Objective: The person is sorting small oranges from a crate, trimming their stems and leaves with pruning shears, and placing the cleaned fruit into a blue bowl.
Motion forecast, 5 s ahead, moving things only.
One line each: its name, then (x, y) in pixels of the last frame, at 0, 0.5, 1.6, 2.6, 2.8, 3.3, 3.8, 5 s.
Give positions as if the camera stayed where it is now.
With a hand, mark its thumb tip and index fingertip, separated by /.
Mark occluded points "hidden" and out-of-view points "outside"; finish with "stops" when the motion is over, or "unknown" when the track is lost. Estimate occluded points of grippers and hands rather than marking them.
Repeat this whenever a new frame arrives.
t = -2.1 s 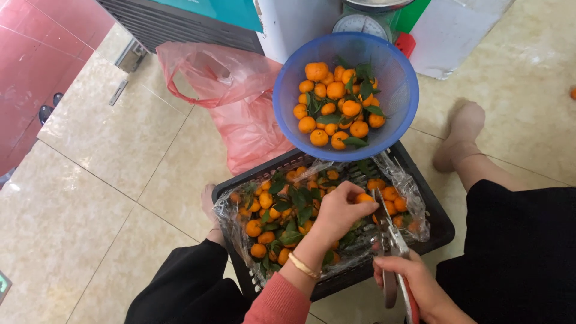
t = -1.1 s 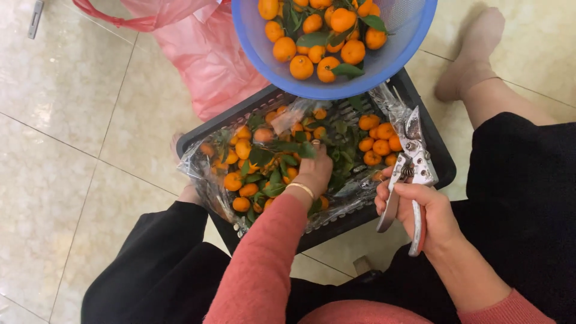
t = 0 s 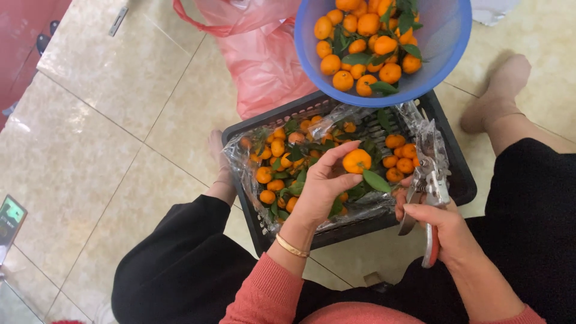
pruning shears: (430, 191) (426, 187) (428, 180) (432, 178) (456, 169) outside outside outside
small orange: (356, 161) (353, 163) (346, 156) (342, 152) (342, 151) (409, 183) stops
left hand: (366, 182)/(356, 144) (365, 179)/(349, 145) (356, 168)/(347, 144) (323, 148)/(346, 151) (325, 148)/(346, 150) (407, 188)/(404, 178) (355, 155)/(357, 149) (364, 127)/(365, 116)
right hand: (410, 209)/(405, 182) (414, 209)/(402, 185) (416, 208)/(404, 185) (418, 208)/(406, 183) (444, 207)/(430, 173) outside/(574, 154) outside/(556, 159) (551, 204)/(528, 155)

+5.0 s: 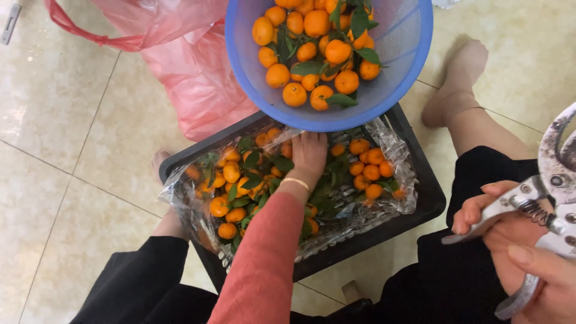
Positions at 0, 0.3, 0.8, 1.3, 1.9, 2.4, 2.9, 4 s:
pruning shears: (553, 202) (544, 208) (536, 209) (536, 210) (525, 209) (509, 210) (507, 212) (489, 211)
small orange: (337, 150) (337, 150) (347, 144) (339, 154) stops
small orange: hidden hidden hidden hidden (333, 157) (344, 136) stops
left hand: (321, 142)/(320, 129) (321, 134)/(320, 126) (348, 152)/(344, 140) (299, 144)/(305, 137) (328, 163)/(325, 152) (327, 143)/(326, 138) (301, 160)/(298, 156) (314, 191)/(302, 152)
right hand: (514, 251)/(486, 186) (509, 256)/(477, 191) (499, 259)/(472, 195) (497, 260)/(468, 195) (491, 260)/(462, 195) (479, 255)/(456, 193) (478, 260)/(454, 196) (463, 256)/(440, 196)

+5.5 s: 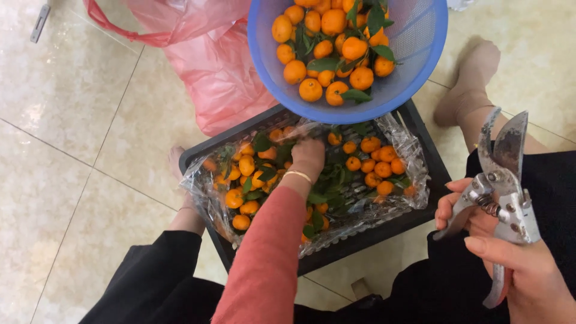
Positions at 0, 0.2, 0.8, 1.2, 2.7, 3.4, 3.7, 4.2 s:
pruning shears: (502, 198) (503, 199) (471, 187) (373, 229) (426, 193) (463, 191) (463, 196) (443, 186)
small orange: hidden hidden (311, 164) (302, 168) (345, 160) (349, 160) stops
left hand: (313, 153)/(312, 152) (324, 154)/(319, 145) (295, 156)/(316, 165) (286, 169)/(291, 167) (339, 165)/(338, 161) (315, 128)/(316, 120) (313, 131)/(312, 125) (319, 149)/(326, 133)
right hand: (473, 243)/(454, 185) (474, 245)/(455, 185) (452, 231)/(431, 180) (378, 270)/(354, 231) (416, 227)/(399, 184) (450, 234)/(431, 181) (449, 238)/(430, 185) (433, 223)/(411, 179)

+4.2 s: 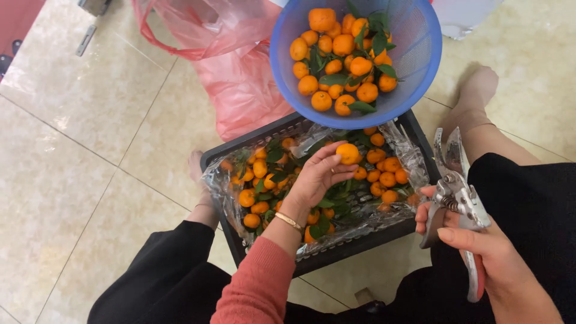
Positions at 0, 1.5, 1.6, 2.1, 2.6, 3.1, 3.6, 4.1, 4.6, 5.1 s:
pruning shears: (457, 198) (466, 204) (466, 205) (459, 206) (454, 206) (448, 208) (442, 209) (444, 212) (452, 218) (481, 215)
small orange: (347, 154) (378, 158) (381, 156) (381, 156) (381, 156) (381, 156) (381, 156) hidden hidden hidden
small orange with leaves: hidden hidden hidden hidden hidden (321, 165) (327, 191) (366, 200) (361, 187) (392, 193)
left hand: (338, 158)/(345, 145) (380, 163)/(371, 151) (348, 158)/(348, 151) (324, 166)/(321, 168) (323, 169)/(322, 167) (321, 169)/(323, 159) (310, 186)/(328, 165) (353, 218)/(356, 157) (347, 182)/(367, 165) (373, 180)/(392, 178)
right hand: (447, 233)/(426, 191) (452, 242)/(434, 195) (452, 246)/(435, 197) (444, 245)/(429, 196) (441, 242)/(425, 197) (436, 239)/(420, 197) (430, 241)/(416, 198) (430, 246)/(419, 200) (416, 248)/(423, 214) (434, 241)/(445, 197)

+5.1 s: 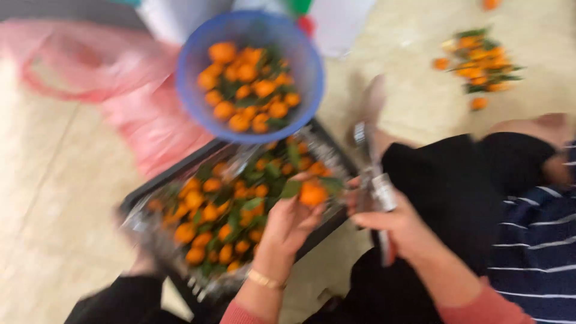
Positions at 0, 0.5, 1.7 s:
small orange with leaves: (312, 193) (310, 178) (244, 96)
left hand: (295, 185)/(310, 180) (291, 176)/(316, 172) (235, 95)/(232, 88)
right hand: (352, 223)/(352, 185) (365, 222)/(358, 183) (374, 224)/(359, 189)

